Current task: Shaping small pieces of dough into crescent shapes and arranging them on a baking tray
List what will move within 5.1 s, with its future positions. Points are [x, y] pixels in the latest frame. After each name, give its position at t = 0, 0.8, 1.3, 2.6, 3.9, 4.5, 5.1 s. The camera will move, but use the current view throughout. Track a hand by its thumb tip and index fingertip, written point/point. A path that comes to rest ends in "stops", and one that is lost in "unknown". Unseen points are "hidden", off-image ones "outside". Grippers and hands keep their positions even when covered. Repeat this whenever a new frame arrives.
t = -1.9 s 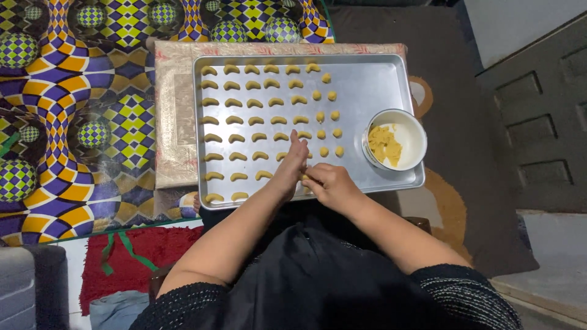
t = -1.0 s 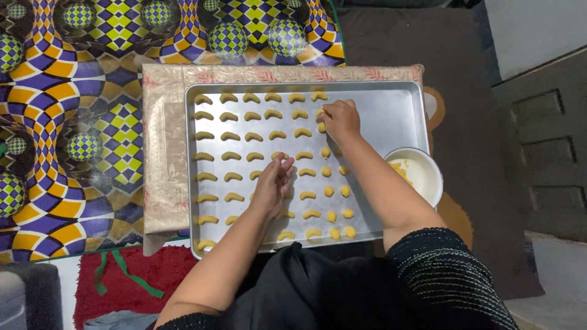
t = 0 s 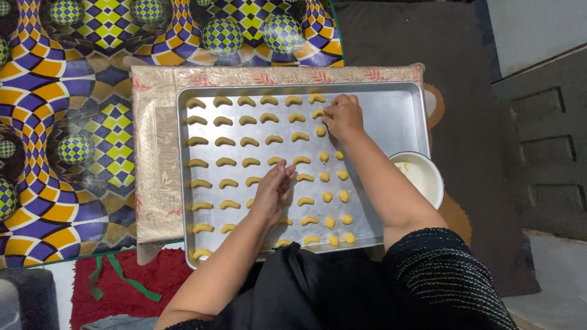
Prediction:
small yellow dough piece: [320, 131] [296, 202] hidden hidden hidden hidden hidden
left hand: [280, 165]/[285, 161] [269, 170]/[309, 172] [249, 203]/[297, 209] [260, 218]/[315, 216] [262, 224]/[313, 222] [255, 217]/[309, 200] [270, 215]/[308, 205]
right hand: [323, 119]/[325, 110] [292, 197]/[296, 161] [266, 293]/[287, 216] [294, 223]/[319, 189] [287, 242]/[321, 186] [277, 256]/[294, 206] [267, 303]/[287, 226]

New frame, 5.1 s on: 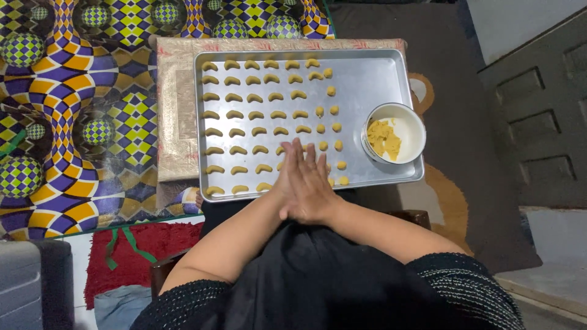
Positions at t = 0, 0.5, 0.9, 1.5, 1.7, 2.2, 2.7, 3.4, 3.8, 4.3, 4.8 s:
small yellow dough piece: hidden hidden hidden hidden [297, 183] [305, 176] [305, 170] [324, 110] [320, 97] stops
left hand: [278, 143]/[311, 141] [269, 144]/[310, 137] [268, 150]/[306, 139] [264, 147]/[307, 136] [269, 139]/[308, 130] [258, 144]/[310, 139] [272, 139]/[294, 138] [293, 114]/[284, 117] [286, 116]/[281, 121] [289, 118]/[286, 122] [291, 122]/[289, 125]
right hand: [277, 218]/[293, 149] [299, 158]/[323, 124] [293, 157]/[323, 119] [301, 162]/[326, 115] [283, 206]/[302, 141] [309, 169]/[320, 118] [306, 177]/[304, 166] [324, 116]/[327, 110] [321, 100]/[323, 94] [321, 98]/[325, 91] [322, 102]/[328, 105]

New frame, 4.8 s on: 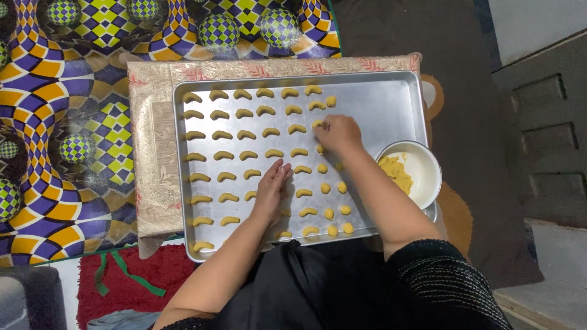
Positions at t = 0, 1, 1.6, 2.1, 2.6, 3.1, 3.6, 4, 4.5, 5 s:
left hand: [282, 165]/[280, 160] [281, 205]/[312, 202] [259, 207]/[312, 203] [264, 265]/[289, 219] [261, 212]/[319, 209] [268, 204]/[309, 207] [260, 209]/[319, 207] [265, 205]/[317, 204] [259, 210]/[302, 195] [251, 225]/[299, 195]
right hand: [319, 131]/[325, 133] [286, 218]/[308, 174] [287, 220]/[312, 186] [273, 244]/[301, 194] [281, 224]/[312, 185] [274, 249]/[299, 196] [287, 225]/[310, 184] [278, 234]/[309, 181] [269, 271]/[290, 206] [291, 214]/[320, 180]

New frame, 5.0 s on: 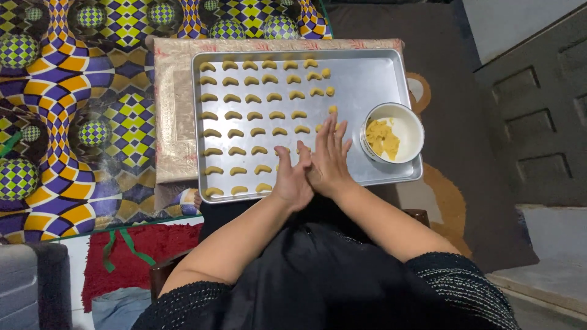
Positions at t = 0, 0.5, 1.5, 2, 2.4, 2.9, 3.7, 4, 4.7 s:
small yellow dough piece: hidden hidden [300, 180] [306, 173] [307, 173] [324, 131] [319, 117] stops
left hand: [268, 143]/[307, 135] [266, 144]/[307, 132] [266, 149]/[309, 143] [264, 146]/[303, 142] [305, 139]/[291, 127] [287, 120]/[282, 121] [288, 117]/[282, 121] [287, 118]/[283, 123] [283, 120]/[282, 124]
right hand: [299, 153]/[324, 121] [286, 205]/[304, 143] [285, 180]/[311, 131] [301, 184]/[305, 166] [307, 178]/[308, 174] [323, 136]/[323, 128] [320, 119]/[322, 114] [322, 111]/[325, 103] [321, 100]/[321, 102]

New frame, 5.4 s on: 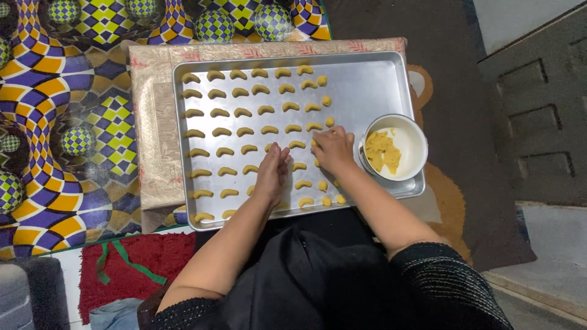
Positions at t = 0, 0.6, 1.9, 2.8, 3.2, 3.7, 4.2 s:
small yellow dough piece: [315, 143] [296, 199] hidden hidden hidden hidden hidden
left hand: [274, 145]/[273, 143] [273, 157]/[310, 163] [261, 175]/[306, 169] [248, 170]/[293, 173] [252, 171]/[308, 165] [256, 162]/[305, 164] [244, 177]/[295, 157]
right hand: [313, 147]/[315, 139] [290, 189]/[288, 164] [286, 182]/[309, 144] [276, 214]/[294, 165] [286, 191]/[306, 149] [268, 214]/[293, 161] [284, 185]/[293, 157]

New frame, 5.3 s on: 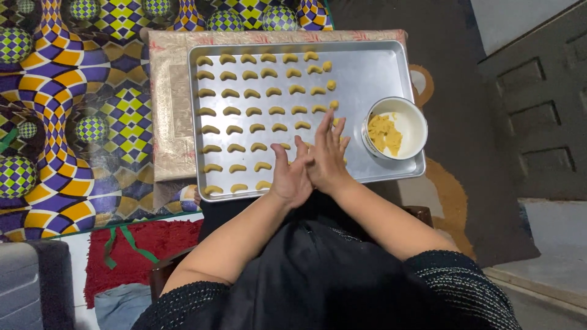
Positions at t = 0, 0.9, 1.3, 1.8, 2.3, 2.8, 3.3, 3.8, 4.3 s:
small yellow dough piece: hidden [313, 165] [317, 166] [326, 123] [324, 123] [324, 122] [324, 122] [324, 122] hidden
small yellow dough piece: [325, 140] [325, 140] [325, 140] [325, 140] [325, 140] [327, 140] [300, 158] hidden hidden
left hand: [265, 144]/[303, 132] [283, 134]/[297, 132] [314, 138]/[299, 130] [282, 122]/[274, 124] [281, 120]/[276, 124] [282, 122]/[279, 125] [283, 129]/[292, 134] [261, 135]/[296, 143] [285, 143]/[322, 151]
right hand: [297, 153]/[327, 116] [311, 171]/[309, 160] [316, 169]/[315, 170] [326, 126]/[327, 120] [326, 125]/[326, 120] [322, 139]/[327, 134] [295, 163]/[301, 152] [291, 198]/[294, 139] [286, 178]/[314, 123]

